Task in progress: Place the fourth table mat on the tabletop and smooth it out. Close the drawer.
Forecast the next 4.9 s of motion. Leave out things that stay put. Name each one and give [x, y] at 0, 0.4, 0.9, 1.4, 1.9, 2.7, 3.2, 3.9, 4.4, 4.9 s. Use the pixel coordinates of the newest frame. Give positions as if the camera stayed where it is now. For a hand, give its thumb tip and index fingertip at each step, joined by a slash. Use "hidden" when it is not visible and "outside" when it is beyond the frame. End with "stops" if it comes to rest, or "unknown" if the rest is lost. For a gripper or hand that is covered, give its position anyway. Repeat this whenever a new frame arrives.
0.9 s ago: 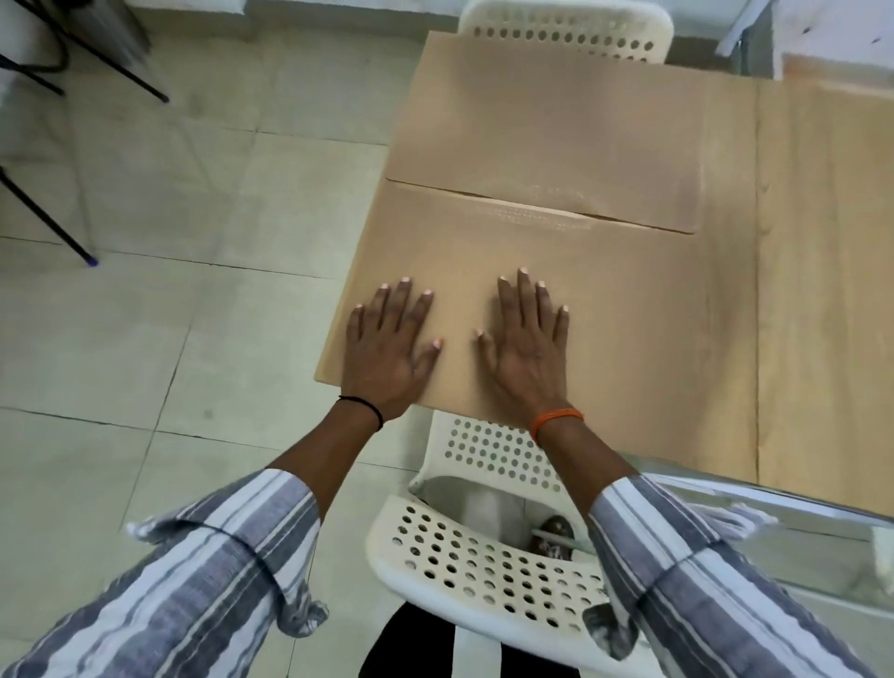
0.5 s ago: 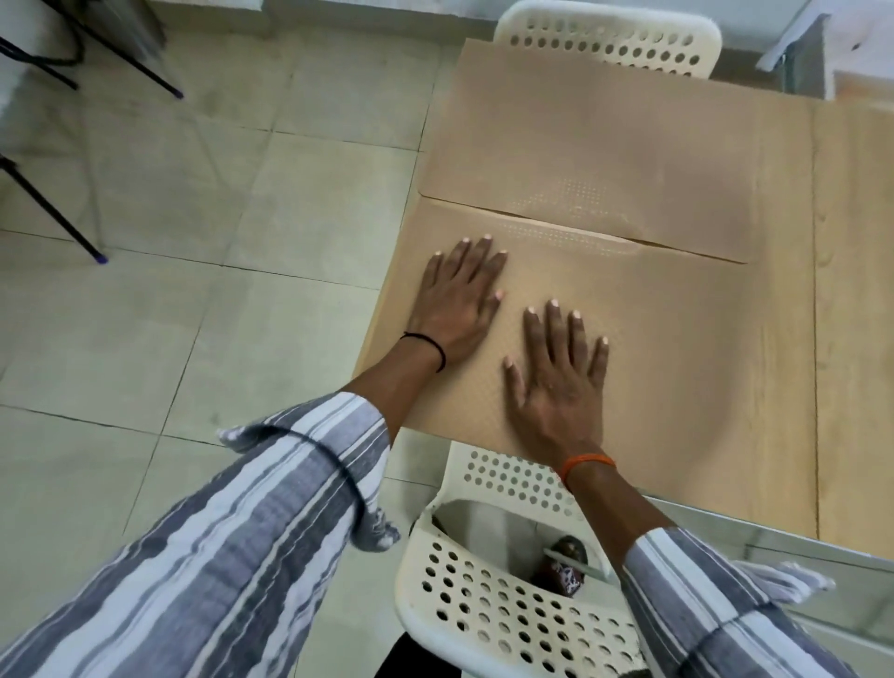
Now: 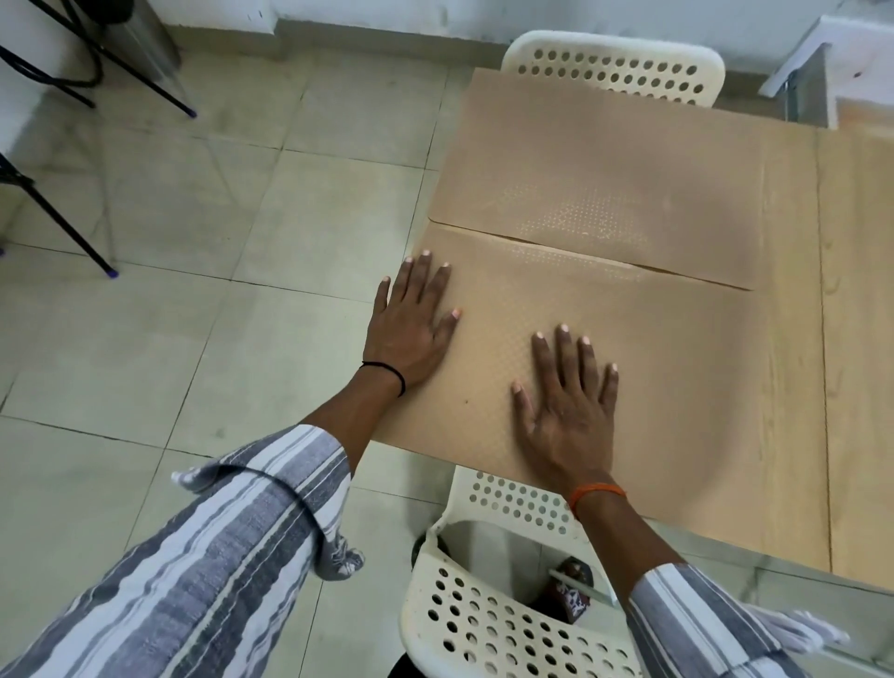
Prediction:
left hand: [450, 310]/[441, 264] [434, 305]/[415, 264] [481, 360]/[481, 324] [485, 551]/[506, 500] outside outside outside outside outside outside
right hand: [522, 387]/[546, 337] [522, 387]/[546, 337] [575, 411]/[580, 367] [745, 638]/[703, 568] [249, 435]/[218, 388] outside outside outside outside outside

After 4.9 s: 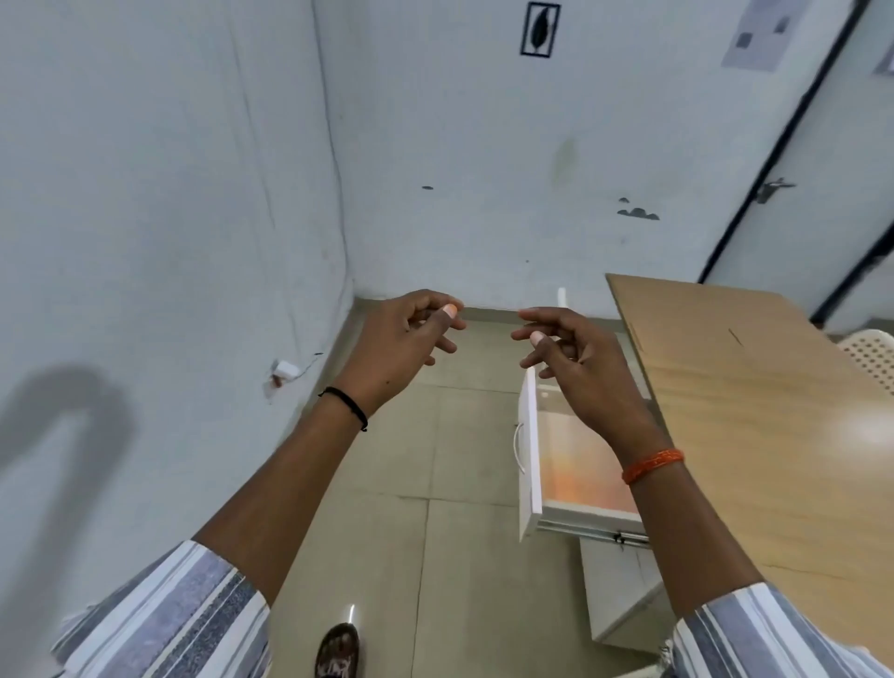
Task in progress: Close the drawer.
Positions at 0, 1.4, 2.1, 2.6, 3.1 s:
white wooden drawer with metal handle: [584, 461] [584, 461] [598, 448] [638, 462] [647, 464]
left hand: [446, 305]/[460, 307] [577, 356]/[577, 366] [540, 382]/[536, 379] [611, 392]/[606, 395] [643, 392]/[648, 386]
right hand: [538, 336]/[524, 315] [590, 414]/[594, 410] [538, 463]/[540, 463] [631, 487]/[631, 492] [667, 498]/[684, 513]

